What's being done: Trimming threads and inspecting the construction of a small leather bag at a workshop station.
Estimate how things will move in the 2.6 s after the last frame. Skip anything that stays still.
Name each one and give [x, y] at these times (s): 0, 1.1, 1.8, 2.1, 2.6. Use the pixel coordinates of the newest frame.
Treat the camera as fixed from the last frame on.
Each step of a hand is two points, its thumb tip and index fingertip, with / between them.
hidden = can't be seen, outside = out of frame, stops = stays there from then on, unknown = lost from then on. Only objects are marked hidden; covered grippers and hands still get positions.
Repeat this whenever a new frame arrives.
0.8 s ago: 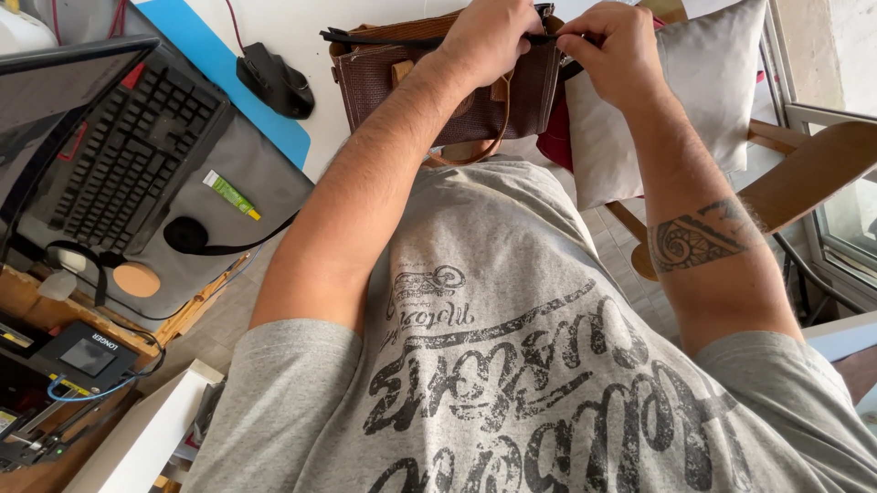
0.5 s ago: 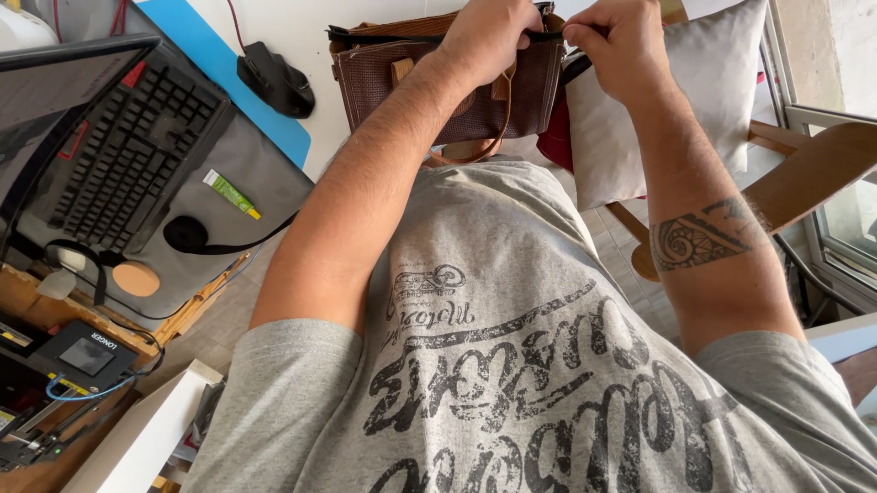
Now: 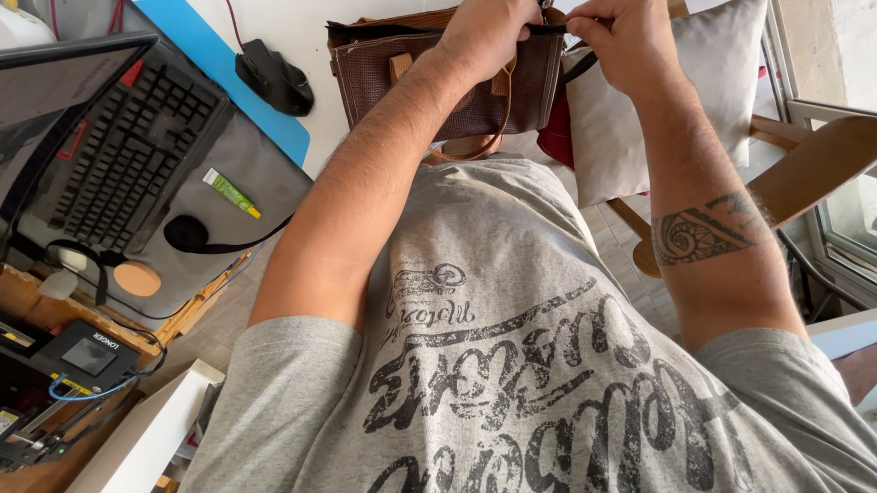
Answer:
black zipper tape: [428, 30] [387, 13] [446, 157] [359, 215] [118, 430]
left hand: [518, 30]/[521, 44] [226, 42]/[242, 17] [329, 192]/[349, 194] [338, 272]/[341, 262] [81, 468]/[90, 440]
right hand: [570, 24]/[567, 26] outside [577, 180]/[579, 171] [438, 274]/[456, 260] [335, 275]/[335, 270]

